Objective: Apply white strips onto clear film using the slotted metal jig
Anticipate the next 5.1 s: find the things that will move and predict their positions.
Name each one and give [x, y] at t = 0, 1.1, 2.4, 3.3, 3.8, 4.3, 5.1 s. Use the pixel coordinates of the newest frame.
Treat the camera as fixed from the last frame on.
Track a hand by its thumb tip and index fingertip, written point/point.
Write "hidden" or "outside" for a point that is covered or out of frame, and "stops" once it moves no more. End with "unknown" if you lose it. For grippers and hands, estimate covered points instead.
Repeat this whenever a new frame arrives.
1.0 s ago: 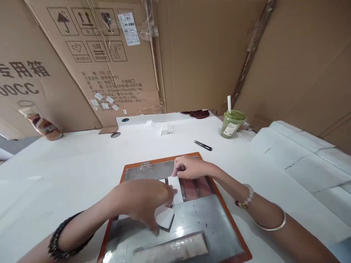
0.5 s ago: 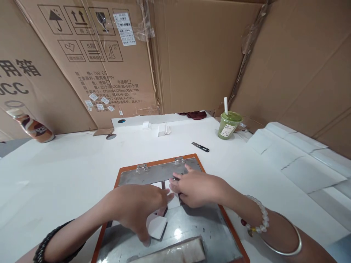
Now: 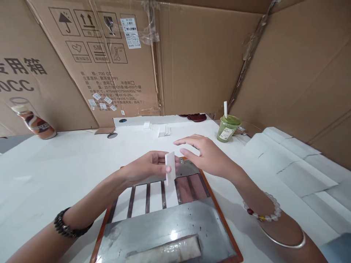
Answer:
white rectangular strip: [170, 167] [176, 248] [179, 216] [200, 161] [201, 182] stops
left hand: [174, 173]/[180, 167] outside/[176, 245] [181, 228]/[188, 203] [192, 191]/[189, 192] [192, 201]/[185, 205] unknown
right hand: [179, 156]/[170, 149] [186, 174]/[185, 174] [196, 181]/[190, 187] [206, 153]/[206, 154] [198, 170]/[199, 170] [198, 171]/[199, 172] [204, 169]/[196, 172]

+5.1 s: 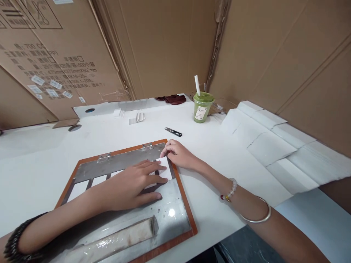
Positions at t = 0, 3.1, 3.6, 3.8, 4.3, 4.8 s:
left hand: [161, 196]/[168, 184] [165, 183]/[167, 181] [169, 188]/[163, 180] [166, 193]/[164, 181] outside/[167, 262] outside/[154, 253]
right hand: [170, 155]/[161, 159] [164, 171]/[169, 168] unknown

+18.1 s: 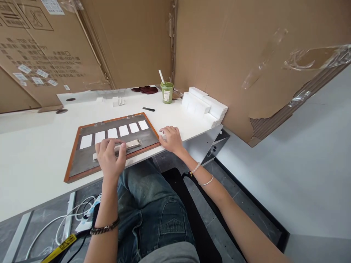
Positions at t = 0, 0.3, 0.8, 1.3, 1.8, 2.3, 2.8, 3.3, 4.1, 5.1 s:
left hand: [124, 144]/[125, 145] [125, 145]/[127, 146] [126, 144]/[126, 146] [132, 145]/[129, 146] [123, 143]/[125, 146] [124, 144]/[125, 147] [124, 145]/[124, 147] [124, 144]/[125, 147] [113, 146]/[115, 146] [84, 146]/[84, 143]
right hand: [160, 136]/[159, 133] [160, 136]/[159, 134] [160, 136]/[159, 136] [160, 136]/[159, 136] [160, 136]/[160, 138] [160, 136]/[160, 139] [159, 136]/[161, 140] [159, 137]/[160, 141] [157, 139]/[157, 142] [132, 131]/[134, 129]

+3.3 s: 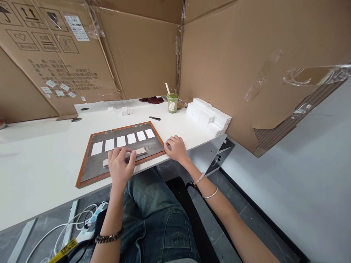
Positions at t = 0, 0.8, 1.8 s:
left hand: [134, 151]/[134, 154] [124, 153]/[125, 153] [97, 152]/[96, 149]
right hand: [165, 144]/[166, 148] [164, 147]/[164, 150] [140, 139]/[142, 137]

